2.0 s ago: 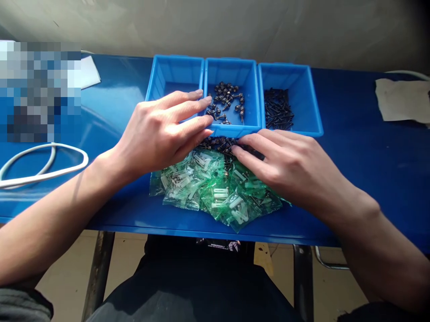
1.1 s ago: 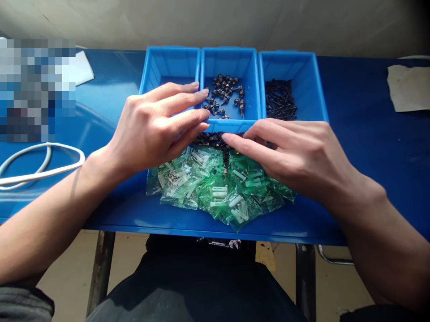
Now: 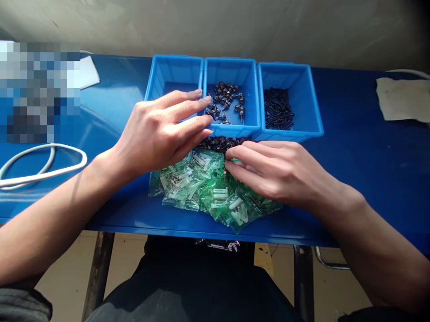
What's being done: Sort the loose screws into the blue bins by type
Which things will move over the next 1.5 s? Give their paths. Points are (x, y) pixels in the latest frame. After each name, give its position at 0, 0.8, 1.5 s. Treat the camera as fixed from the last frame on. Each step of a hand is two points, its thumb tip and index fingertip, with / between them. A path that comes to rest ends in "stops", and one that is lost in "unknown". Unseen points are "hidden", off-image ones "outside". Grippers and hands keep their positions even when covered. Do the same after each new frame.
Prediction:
left hand: (201, 134)/(212, 124) (199, 134)/(214, 124) (211, 128)/(204, 121)

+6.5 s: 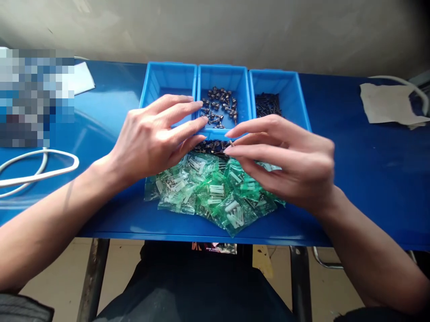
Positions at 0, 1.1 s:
right hand: (241, 151)/(227, 156) (231, 155)/(220, 154)

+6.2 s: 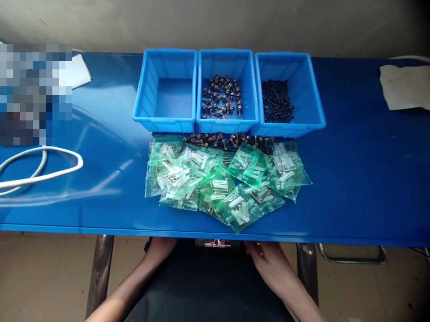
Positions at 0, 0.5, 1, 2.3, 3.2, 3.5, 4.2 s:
right hand: (248, 237)/(245, 243) (238, 232)/(238, 226) unknown

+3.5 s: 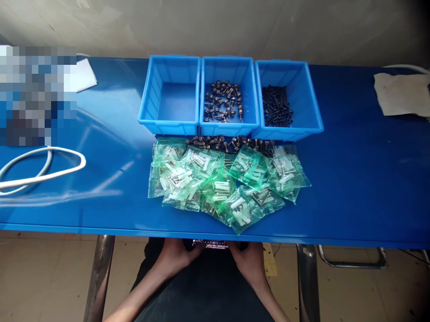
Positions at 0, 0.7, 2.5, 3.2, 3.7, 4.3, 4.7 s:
left hand: (201, 240)/(197, 229) (207, 236)/(201, 232) (185, 263)/(185, 254) (199, 129)/(206, 114) (194, 130)/(207, 120) stops

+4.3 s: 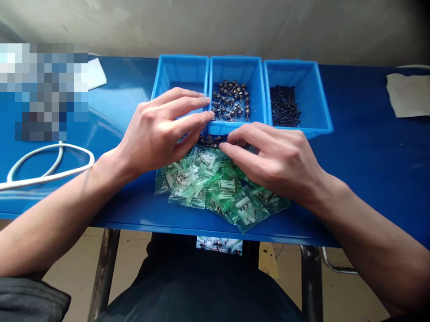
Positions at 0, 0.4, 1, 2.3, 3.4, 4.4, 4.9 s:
left hand: (200, 127)/(211, 117) (201, 128)/(211, 117) (200, 127)/(211, 118) (199, 129)/(212, 117) (195, 234)/(204, 211) (193, 243)/(197, 225) (200, 212)/(218, 202)
right hand: (234, 147)/(227, 151) (244, 118)/(242, 113) (229, 148)/(224, 147) (243, 124)/(232, 123) (265, 111)/(248, 110) (238, 147)/(223, 147) (244, 134)/(231, 135)

